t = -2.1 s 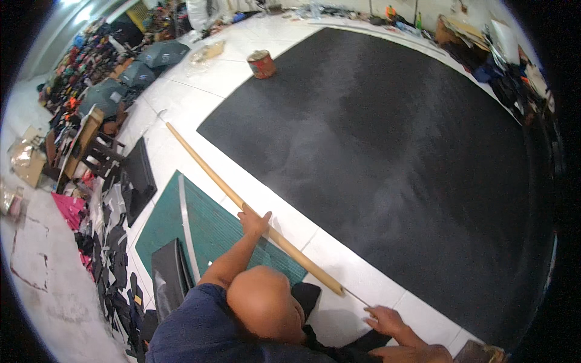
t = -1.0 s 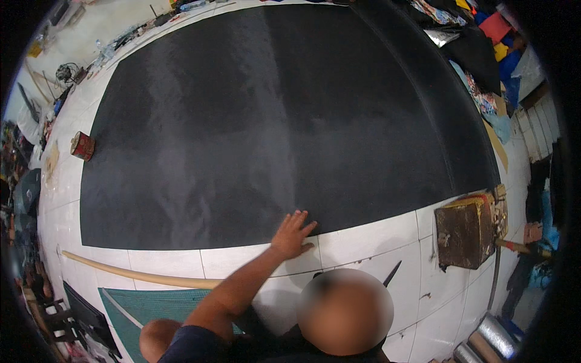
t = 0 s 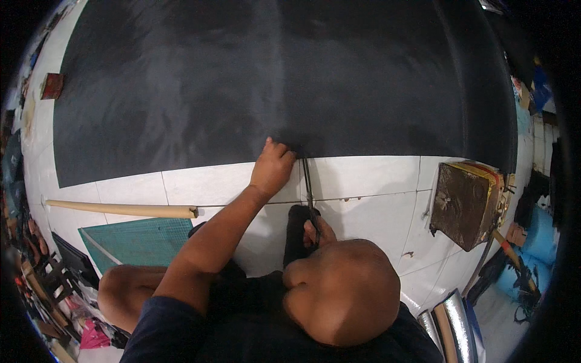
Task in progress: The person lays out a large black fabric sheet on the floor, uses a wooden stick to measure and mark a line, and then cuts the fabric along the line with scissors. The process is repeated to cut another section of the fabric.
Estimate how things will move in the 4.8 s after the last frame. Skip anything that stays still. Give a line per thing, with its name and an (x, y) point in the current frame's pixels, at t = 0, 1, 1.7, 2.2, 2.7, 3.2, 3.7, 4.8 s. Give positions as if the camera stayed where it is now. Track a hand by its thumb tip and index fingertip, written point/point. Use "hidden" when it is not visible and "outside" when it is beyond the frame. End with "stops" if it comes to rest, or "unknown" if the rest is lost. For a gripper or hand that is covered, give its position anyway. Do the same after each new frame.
black tailor's scissors: (310, 200) (303, 189) (302, 189) (305, 196) (306, 178) (307, 187) (307, 176) (310, 182)
left hand: (290, 161)/(293, 154) (293, 160)/(294, 156) (290, 160)/(291, 157) (313, 168)/(312, 162) (315, 336)/(379, 282) (257, 340)/(336, 268) (304, 335)/(373, 270) (305, 356)/(375, 260)
right hand: (318, 278)/(323, 276) (302, 280)/(311, 277) (288, 213)/(300, 217) (290, 217)/(302, 220) (289, 265)/(301, 262) (288, 230)/(298, 231) (281, 275)/(292, 271) (297, 223)/(306, 224)

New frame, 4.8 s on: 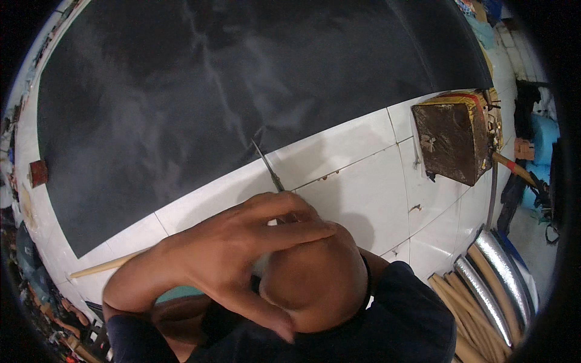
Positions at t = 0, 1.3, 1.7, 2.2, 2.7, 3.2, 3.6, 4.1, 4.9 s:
black tailor's scissors: (273, 176) (276, 183) (270, 176) (333, 182) (327, 194) stops
left hand: (276, 345)/(327, 235) (267, 347)/(289, 239) (313, 321)/(335, 222) (266, 360)/(280, 294) outside/(292, 362) outside/(306, 340) outside/(311, 340) outside/(317, 341) outside/(306, 330)
right hand: (276, 218)/(288, 215) (273, 214)/(283, 211) (273, 217)/(286, 212) (339, 213)/(351, 199) (335, 254)/(340, 238) (335, 351)/(332, 327) (320, 344)/(332, 324) outside/(331, 328) (362, 318)/(344, 301)

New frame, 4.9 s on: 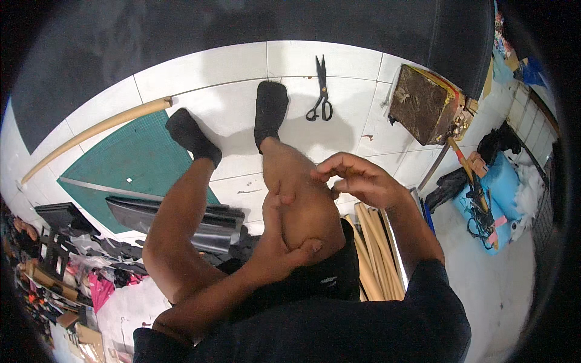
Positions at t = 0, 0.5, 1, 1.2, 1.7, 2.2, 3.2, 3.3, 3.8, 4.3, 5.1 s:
black tailor's scissors: (322, 92) (322, 92) (322, 92) (322, 92) (322, 92) (322, 92) (322, 92) (322, 92) (322, 91) (322, 86) (280, 80)
left hand: (319, 246)/(287, 190) (314, 261)/(282, 206) (310, 265)/(303, 235) (312, 265)/(304, 237) (311, 265)/(306, 237) (312, 261)/(305, 230) (134, 167)/(127, 147) (125, 150)/(115, 128) (252, 46)/(260, 30) (254, 48)/(259, 41) (257, 43)/(258, 39)
right hand: (337, 187)/(324, 171) (335, 218)/(342, 209) (315, 214)/(312, 206) (310, 218)/(310, 210) (312, 208)/(312, 206) (311, 186)/(309, 188) (356, 69)/(341, 83) (329, 65)/(327, 75) (319, 112)/(329, 106) (293, 122)/(301, 113) (282, 109)/(275, 109)

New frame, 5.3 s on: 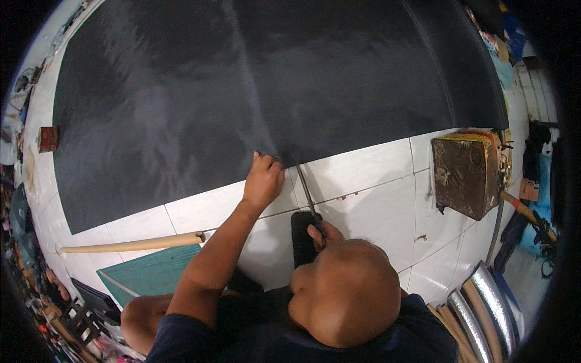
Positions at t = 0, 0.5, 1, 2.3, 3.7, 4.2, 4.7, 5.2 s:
black tailor's scissors: (311, 207) (298, 197) (296, 194) (281, 132) (261, 61) (253, 37) (245, 16) (243, 7)
left hand: (281, 172)/(281, 166) (282, 169)/(281, 167) (281, 170)/(281, 169) (279, 190)/(281, 169) (285, 203)/(282, 177) stops
right hand: (310, 228)/(306, 228) (293, 221)/(299, 225) (290, 217)/(300, 228) (275, 149)/(282, 165) (258, 80)/(268, 98) (251, 53)/(259, 70) (241, 29)/(250, 44) (235, 15)/(245, 30)

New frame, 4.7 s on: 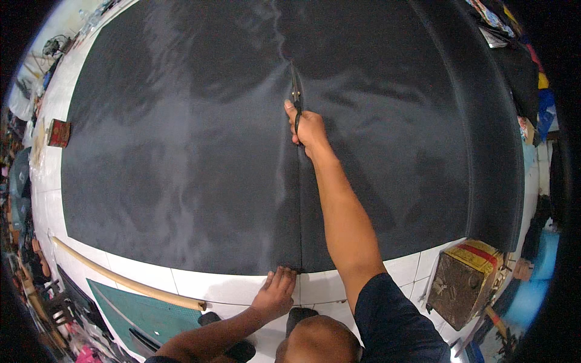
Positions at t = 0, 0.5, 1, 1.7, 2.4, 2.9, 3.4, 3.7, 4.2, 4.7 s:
black tailor's scissors: (297, 96) (295, 79) (291, 80) (297, 81) (302, 75) (297, 48) (293, 38) (297, 40) (294, 11) (294, 1)
left hand: (289, 297)/(292, 273) (290, 298)/(293, 274) (286, 125)/(269, 103) (295, 135)/(278, 112) (299, 144)/(281, 122) (300, 147)/(281, 126) (301, 153)/(282, 132) (301, 159)/(282, 132) (302, 158)/(283, 137) (295, 121)/(274, 108)
right hand: (286, 103)/(292, 124) (283, 79)/(289, 99) (280, 82)/(285, 104) (292, 91)/(297, 111) (293, 84)/(300, 104) (291, 55)/(298, 73) (288, 42)/(296, 62) (287, 45)/(295, 62) (286, 13)/(293, 28) (286, 3)/(292, 17)

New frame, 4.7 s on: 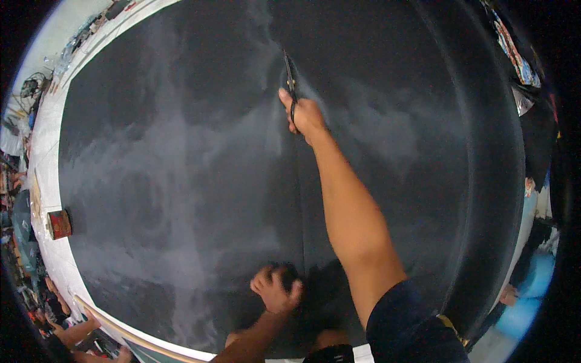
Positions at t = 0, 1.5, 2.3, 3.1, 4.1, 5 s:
black tailor's scissors: (290, 86) outside outside (384, 230) (376, 357) outside
large black fabric sheet: (290, 172) (290, 172) (290, 172) (290, 172) (290, 172) (320, 286)
left hand: (297, 274)/(276, 260) (267, 118)/(248, 100) (270, 125)/(252, 106) (270, 109)/(250, 90) (146, 317)/(145, 316) outside/(230, 352)
right hand: (279, 93)/(289, 113) (270, 25)/(277, 43) outside/(274, 3) (367, 244)/(389, 241) (355, 340)/(360, 338) (350, 329)/(364, 316)

